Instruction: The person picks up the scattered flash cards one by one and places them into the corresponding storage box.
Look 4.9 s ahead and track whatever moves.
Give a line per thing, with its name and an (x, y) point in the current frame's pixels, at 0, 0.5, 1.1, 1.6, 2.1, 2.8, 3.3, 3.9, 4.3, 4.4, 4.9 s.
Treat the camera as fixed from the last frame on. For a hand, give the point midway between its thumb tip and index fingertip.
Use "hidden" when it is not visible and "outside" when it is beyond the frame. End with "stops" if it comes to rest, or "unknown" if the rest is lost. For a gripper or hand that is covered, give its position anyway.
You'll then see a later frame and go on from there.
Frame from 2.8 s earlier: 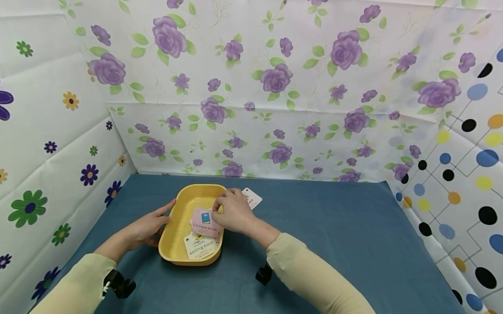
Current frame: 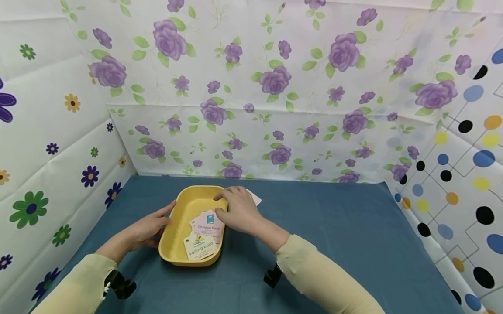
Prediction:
right hand: (214, 203) (219, 202) (237, 197) (251, 193) (262, 192) (263, 192) (259, 191) (256, 200) (251, 202) stops

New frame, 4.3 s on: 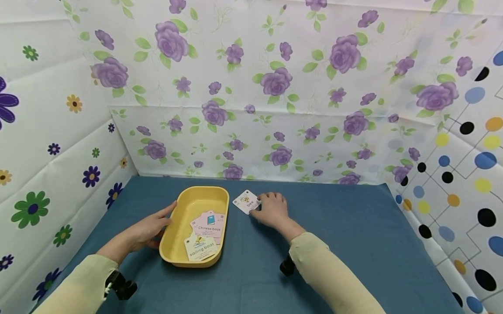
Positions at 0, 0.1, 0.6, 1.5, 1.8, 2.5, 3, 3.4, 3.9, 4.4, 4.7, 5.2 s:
right hand: (252, 203) (251, 203) (250, 203) (252, 204) (252, 204) (254, 203) (249, 204) (246, 206) (248, 207) (255, 201) (257, 199) (262, 196)

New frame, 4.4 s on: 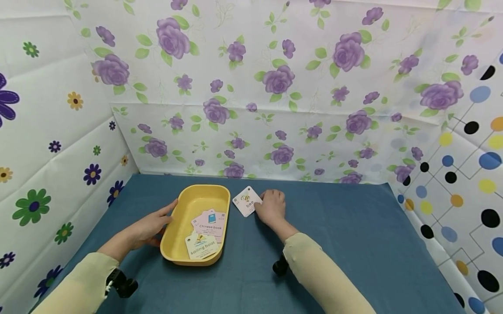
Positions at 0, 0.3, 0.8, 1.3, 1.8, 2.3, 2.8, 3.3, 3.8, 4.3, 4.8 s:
pale flash card with bee picture: (247, 201) (249, 197) (254, 193) (257, 189) (258, 185) (258, 180) (257, 176) (247, 176) (238, 177) (227, 181) (219, 183)
right hand: (256, 200) (258, 198) (263, 195) (266, 191) (268, 187) (269, 183) (267, 180) (258, 179) (249, 180) (240, 183) (232, 185)

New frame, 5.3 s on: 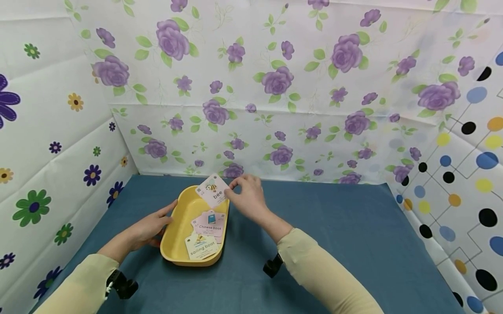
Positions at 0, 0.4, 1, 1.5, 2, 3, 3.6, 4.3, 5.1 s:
pale flash card with bee picture: (213, 190) (212, 198) (208, 209) (205, 216) (201, 224) (201, 228) (203, 227) (207, 233) (207, 233)
right hand: (226, 190) (224, 197) (219, 204) (216, 209) (211, 214) (210, 218) (209, 214) (210, 209) (215, 200)

